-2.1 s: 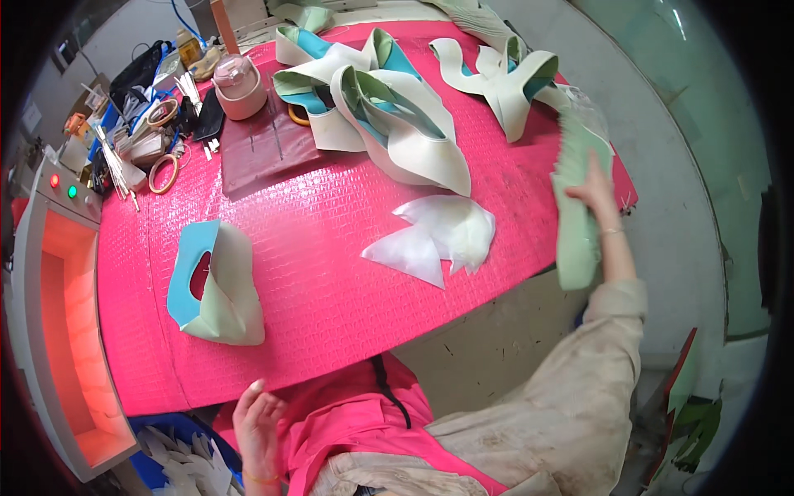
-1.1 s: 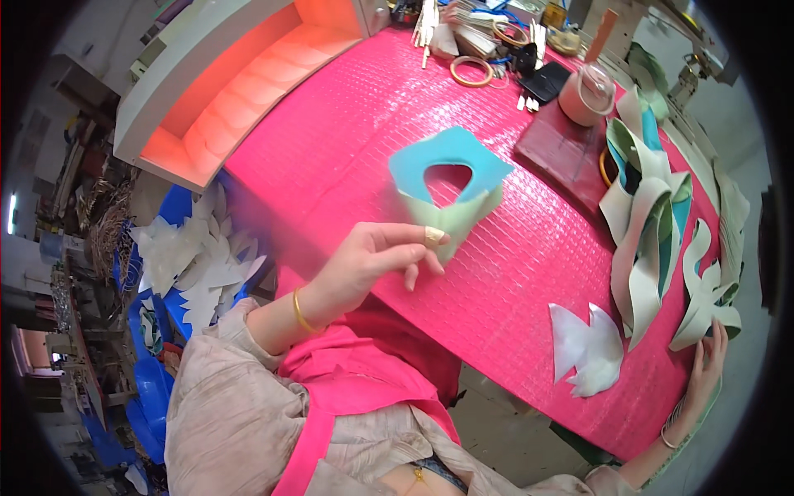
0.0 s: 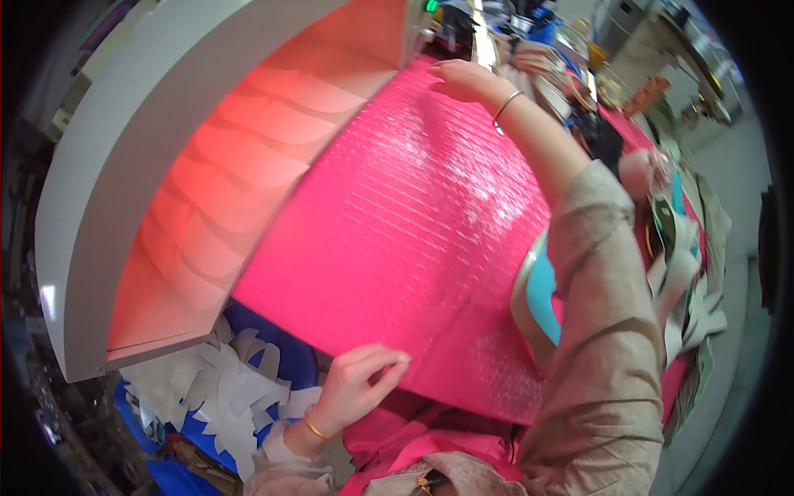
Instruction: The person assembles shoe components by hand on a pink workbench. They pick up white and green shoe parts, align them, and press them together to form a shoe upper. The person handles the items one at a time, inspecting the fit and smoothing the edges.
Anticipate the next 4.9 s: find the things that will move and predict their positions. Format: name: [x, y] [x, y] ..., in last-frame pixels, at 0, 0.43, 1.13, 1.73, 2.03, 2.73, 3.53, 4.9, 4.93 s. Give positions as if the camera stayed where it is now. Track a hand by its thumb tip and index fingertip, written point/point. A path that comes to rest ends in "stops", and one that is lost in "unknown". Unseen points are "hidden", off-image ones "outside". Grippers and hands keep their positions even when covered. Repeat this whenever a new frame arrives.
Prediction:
mint green shoe upper with teal lining: [536, 298] [552, 336] [552, 353] [533, 326] [501, 304] [489, 298] [489, 317] [494, 305] [496, 304]
left hand: [403, 368]/[402, 361] [526, 332]/[539, 320] [528, 406]/[538, 401] [507, 370]/[511, 363] [511, 364]/[509, 361] [512, 347]/[501, 342] [521, 391]/[535, 374] [549, 367]/[558, 350] [549, 366]/[559, 348]
right hand: [429, 88]/[429, 72] [536, 245]/[516, 222] [570, 408]/[574, 404] [549, 358]/[545, 350] [543, 345]/[539, 341] [534, 347]/[539, 326] [537, 343]/[539, 334] [562, 326]/[566, 318] [562, 325]/[566, 317]

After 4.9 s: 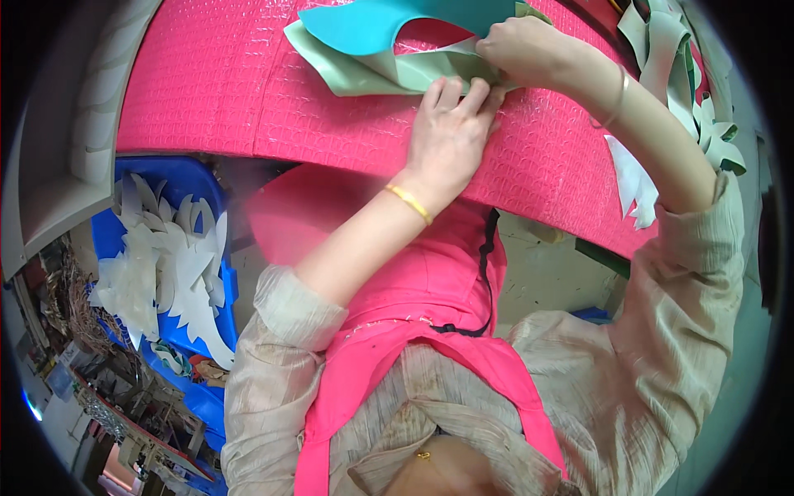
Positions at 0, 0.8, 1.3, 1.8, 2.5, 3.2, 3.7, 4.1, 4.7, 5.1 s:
mint green shoe upper with teal lining: [397, 47] [546, 31] [524, 37] [554, 24] [473, 54] [485, 53] [496, 52] [488, 42] [490, 48] [494, 48]
left hand: [497, 118]/[502, 87] [516, 111]/[514, 103] [531, 111]/[536, 83] [530, 94]/[523, 91] [427, 148]/[432, 117] [462, 153]/[469, 114] [472, 148]/[479, 108] [497, 145]/[501, 105] [517, 135]/[518, 97] [524, 135]/[523, 98]
right hand: [509, 69]/[511, 57] [549, 80]/[540, 75] [543, 64]/[544, 52] [579, 64]/[570, 54] [458, 99]/[451, 81] [483, 93]/[464, 70] [489, 86]/[481, 72] [505, 83]/[492, 69] [520, 73]/[516, 62] [529, 68]/[520, 50]

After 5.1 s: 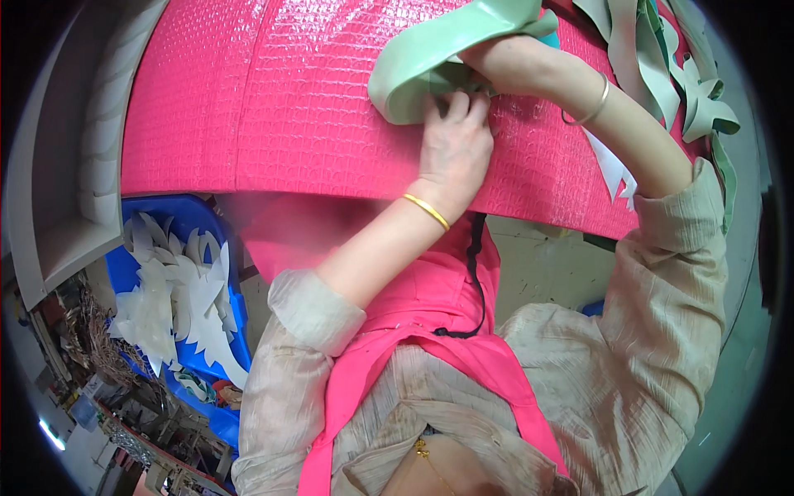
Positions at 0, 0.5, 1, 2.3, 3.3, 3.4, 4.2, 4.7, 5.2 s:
mint green shoe upper with teal lining: [444, 52] [472, 57] [456, 45] [371, 62] [400, 80] [412, 102] [340, 103] [374, 152] [381, 144]
left hand: [487, 133]/[479, 95] [489, 136]/[478, 114] [376, 136]/[369, 127] [399, 264]/[419, 239] [378, 101]/[352, 89] [319, 143]/[320, 128] [378, 227]/[371, 203] [364, 182]/[353, 146] [358, 153]/[343, 121]
right hand: [486, 63]/[475, 47] [482, 111]/[443, 81] [398, 128]/[381, 87] [406, 53]/[402, 29] [461, 58]/[427, 37] [486, 86]/[474, 78] [371, 30]/[354, 22] [343, 109]/[326, 98] [341, 89]/[330, 79]

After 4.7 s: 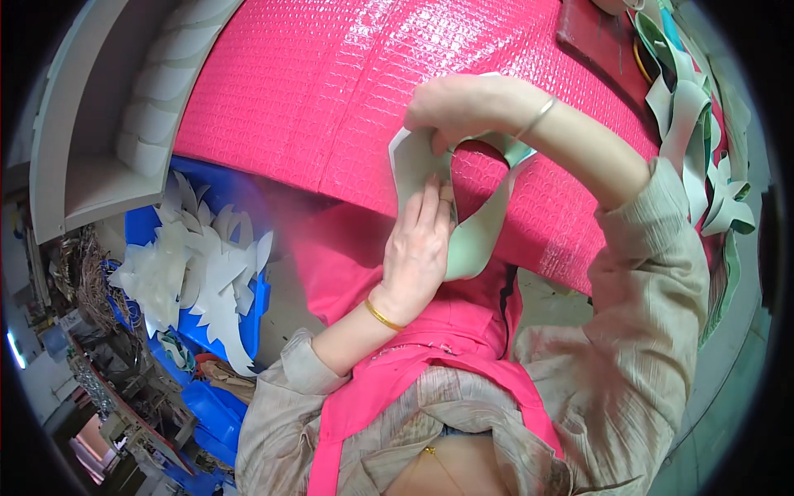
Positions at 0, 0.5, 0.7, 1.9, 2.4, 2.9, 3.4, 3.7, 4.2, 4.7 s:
mint green shoe upper with teal lining: [462, 198] [468, 192] [468, 195] [489, 166] [509, 203] [512, 201] [514, 196] [518, 192] [526, 179] [510, 199]
left hand: [445, 222]/[446, 188] [447, 194]/[443, 162] [453, 179]/[453, 145] [555, 269]/[551, 241] [479, 196]/[481, 157] [500, 177]/[505, 147] [509, 170]/[513, 146] [514, 168]/[510, 150] [515, 163]/[519, 143] [575, 128]/[584, 118]
right hand: [444, 150]/[429, 133] [446, 130]/[434, 115] [454, 127]/[440, 108] [504, 142]/[487, 124] [490, 133]/[488, 114] [505, 137]/[501, 118] [518, 112]/[515, 99] [542, 139]/[542, 119] [563, 153]/[562, 133] [555, 165]/[556, 159]

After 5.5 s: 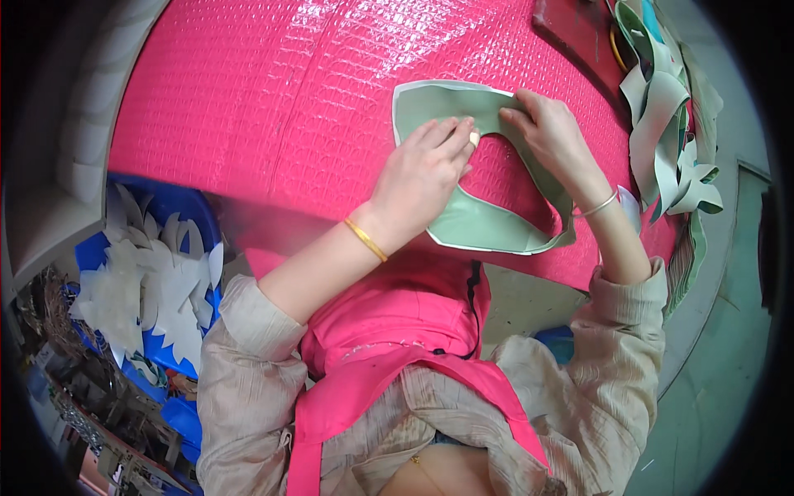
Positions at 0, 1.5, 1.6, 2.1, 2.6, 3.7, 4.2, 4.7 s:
mint green shoe upper with teal lining: [481, 180] [496, 174] [503, 177] [483, 180] [468, 154] [469, 155] [404, 162] [389, 171]
left hand: [466, 166]/[476, 133] [504, 164]/[520, 141] [498, 165]/[515, 146] [489, 165]/[515, 144] [443, 131]/[462, 97] [374, 218]/[391, 198] [350, 179]/[359, 160] [338, 165]/[330, 167]
right hand: [507, 111]/[519, 111] [554, 179]/[553, 137] [550, 190]/[553, 144] [528, 224]/[505, 184] [496, 195]/[493, 134] [467, 233]/[456, 191] [468, 192]/[431, 162] [426, 172]/[386, 140]

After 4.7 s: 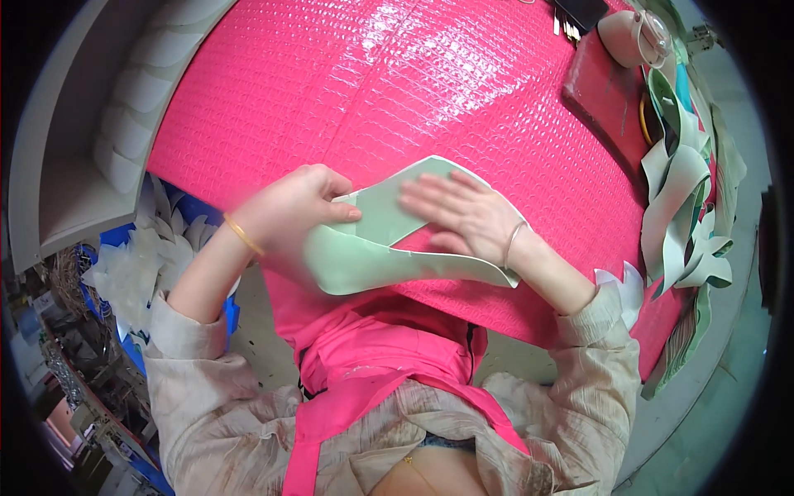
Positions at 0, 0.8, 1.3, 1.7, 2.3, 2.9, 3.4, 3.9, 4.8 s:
mint green shoe upper with teal lining: [403, 229] [419, 234] [404, 224] [415, 172] [335, 177] [357, 174] [401, 192] [417, 177] [477, 223]
left hand: [358, 217]/[352, 216] [380, 278]/[354, 271] [462, 285]/[457, 266] [393, 176]/[426, 164] [289, 148]/[313, 147] [323, 142]/[342, 154] [404, 94]/[403, 105] [409, 84]/[411, 94] [476, 258]/[462, 247]
right hand: [436, 234]/[405, 200] [433, 251]/[407, 230] [483, 237]/[460, 207] [467, 240]/[467, 204] [365, 256]/[373, 243] [350, 201]/[363, 216] [393, 245]/[409, 258] [415, 336]/[422, 317] [547, 173]/[530, 168]

